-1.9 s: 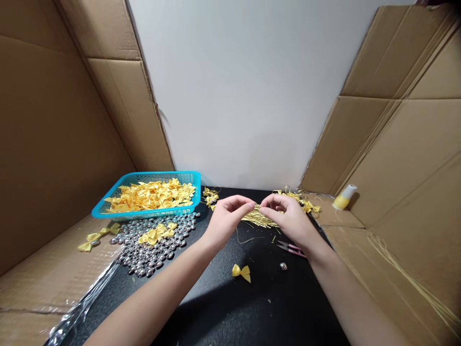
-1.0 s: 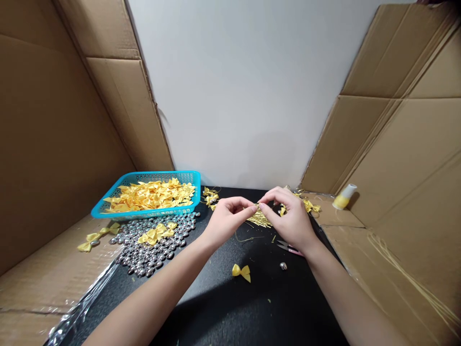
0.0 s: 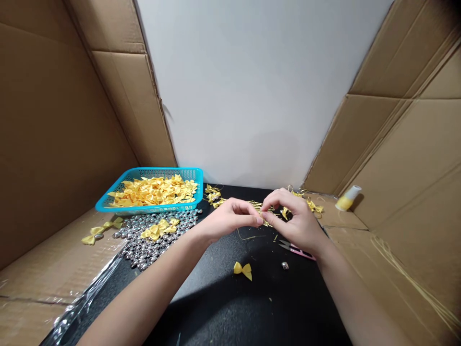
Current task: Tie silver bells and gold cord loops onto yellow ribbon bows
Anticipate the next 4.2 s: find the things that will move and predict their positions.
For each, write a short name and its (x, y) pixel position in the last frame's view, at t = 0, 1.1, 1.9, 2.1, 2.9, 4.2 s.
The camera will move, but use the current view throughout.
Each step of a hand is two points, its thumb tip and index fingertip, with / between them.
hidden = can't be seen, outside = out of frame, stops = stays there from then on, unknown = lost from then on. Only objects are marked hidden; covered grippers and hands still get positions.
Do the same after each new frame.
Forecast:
gold cord: (261, 219) (261, 222) (261, 227) (262, 226) (262, 225) (265, 210)
left hand: (263, 223)/(262, 226) (264, 226)/(263, 230) (266, 235)/(260, 238) (266, 234)/(261, 238) (265, 230)/(259, 234) (268, 211)/(266, 225)
right hand: (263, 212)/(264, 216) (261, 218)/(263, 221) (258, 229)/(260, 228) (260, 230)/(261, 229) (261, 225)/(264, 228) (266, 209)/(271, 218)

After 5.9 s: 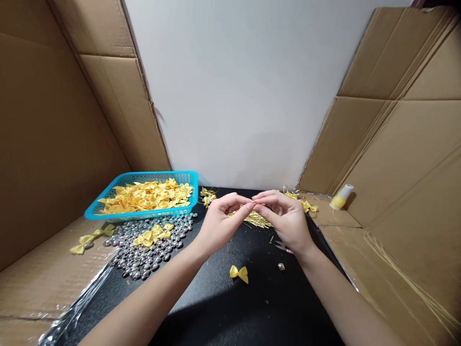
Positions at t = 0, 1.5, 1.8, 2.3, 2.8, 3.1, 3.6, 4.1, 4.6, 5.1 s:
pink thread snips: (285, 248) (285, 248) (285, 248) (285, 248) (285, 248) (285, 248) (285, 248) (296, 235) (304, 220) (303, 234)
gold cord: (254, 202) (256, 204) (257, 202) (258, 201) (256, 203) (255, 210) (262, 234) (277, 227) (277, 228) (284, 241)
left hand: (255, 204)/(256, 210) (252, 206)/(255, 210) (250, 205)/(252, 212) (251, 203)/(252, 211) (252, 204)/(252, 211) (253, 207)/(251, 216) (260, 226)/(260, 234) (275, 223)/(274, 228) (276, 226)/(274, 232) (285, 238)/(280, 245)
right hand: (253, 208)/(254, 206) (263, 201)/(263, 198) (267, 197)/(267, 194) (269, 197)/(268, 196) (264, 197)/(257, 201) (255, 212)/(256, 223) (285, 246)/(284, 236) (291, 250)/(291, 247) (306, 233)/(302, 237) (294, 246)/(298, 254)

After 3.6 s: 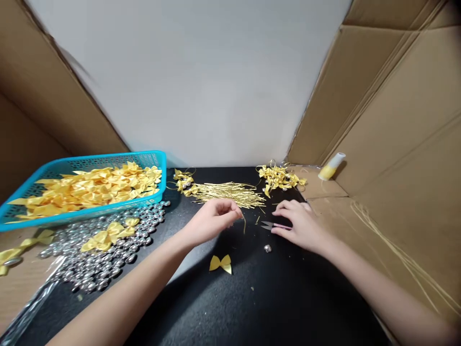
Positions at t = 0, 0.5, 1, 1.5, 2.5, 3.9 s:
pink thread snips: (278, 227) (280, 226) (292, 215) (286, 227) (284, 230) (298, 215)
gold cord: (243, 222) (262, 210) (262, 211) (270, 225) (270, 230) (211, 222)
left hand: (241, 213)/(242, 221) (260, 205)/(259, 211) (260, 209)/(258, 215) (270, 221)/(265, 229) (272, 223)/(264, 232) (218, 216)/(213, 226)
right hand: (272, 227)/(271, 217) (278, 229)/(278, 226) (294, 212)/(290, 216) (281, 228)/(285, 234) (279, 229)/(287, 237) (276, 242)/(265, 235)

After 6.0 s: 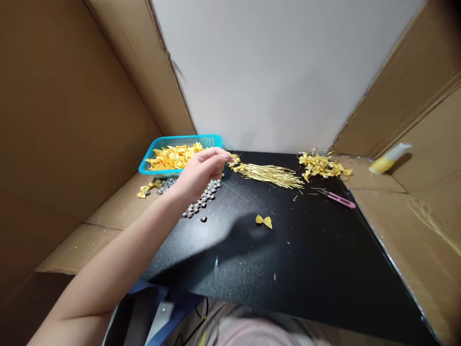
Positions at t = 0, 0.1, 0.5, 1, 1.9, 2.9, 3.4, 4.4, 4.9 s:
gold cord: (229, 185) (229, 185) (243, 174) (288, 193) (326, 213) (374, 187) (351, 196) (403, 163) (355, 188)
sewing needle: hidden (239, 147) (290, 111) hidden hidden outside (437, 129) outside (426, 110)
left hand: (232, 158)/(227, 164) (237, 150)/(231, 156) (279, 108)/(281, 122) (290, 179)/(284, 192) (253, 220)/(251, 233) (333, 226)/(324, 229) (317, 230)/(317, 235) (313, 240)/(318, 247) (351, 213)/(344, 183)

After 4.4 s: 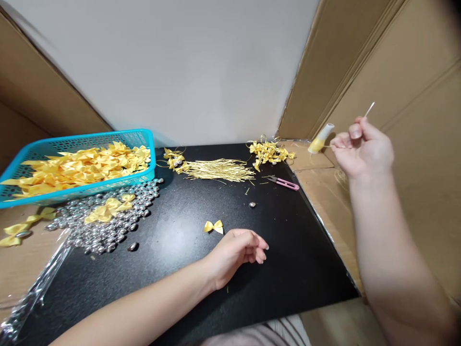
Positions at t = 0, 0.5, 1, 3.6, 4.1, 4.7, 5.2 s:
yellow ribbon bow: (213, 227) (213, 227) (213, 227) hidden (214, 228) (212, 193) (206, 192)
gold cord: (328, 147) (288, 181) (277, 167) (276, 174) (264, 181) (243, 194) (260, 194)
sewing needle: (370, 110) (336, 93) hidden (305, 113) hidden hidden hidden
left hand: (259, 244)/(264, 250) (287, 210)/(281, 176) (265, 184)/(260, 194) (276, 205)/(285, 203) (214, 233)/(216, 229) (216, 195)/(215, 195) (209, 191)/(211, 191)
right hand: (356, 121)/(360, 122) (324, 106)/(339, 112) (303, 118)/(310, 127) (302, 113)/(308, 119) unknown

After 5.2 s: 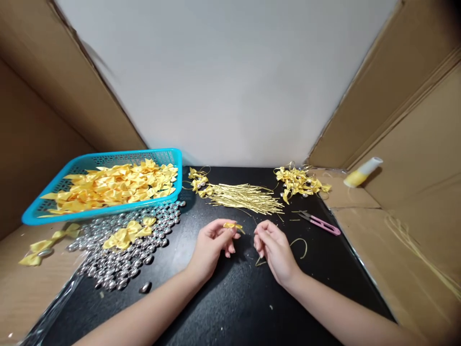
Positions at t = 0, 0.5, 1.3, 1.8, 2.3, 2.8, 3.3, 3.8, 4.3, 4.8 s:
yellow ribbon bow: (233, 227) (239, 228) (239, 233) (243, 236) (244, 237) (244, 237) (245, 238) (245, 246) (245, 246) (244, 237)
gold cord: (300, 240) (297, 235) (294, 233) (293, 232) (294, 233) (294, 233) (293, 232) (291, 233) (292, 233) (297, 236)
sewing needle: hidden (250, 230) (248, 239) (253, 238) (250, 243) (249, 243) (252, 237) hidden hidden hidden
left hand: (237, 226)/(237, 225) (241, 233)/(239, 227) (238, 237)/(242, 225) (245, 241)/(245, 227) (244, 243)/(248, 229) (246, 243)/(250, 231) (247, 243)/(248, 230) (246, 246)/(248, 232) (247, 249)/(251, 235) (245, 246)/(246, 234)
right hand: (255, 225)/(256, 236) (252, 232)/(254, 247) (252, 243)/(256, 256) (258, 243)/(261, 256) (252, 244)/(260, 260) (252, 244)/(259, 259) (258, 234)/(255, 244) (248, 243)/(247, 247) (251, 242)/(251, 247) (256, 231)/(254, 235)

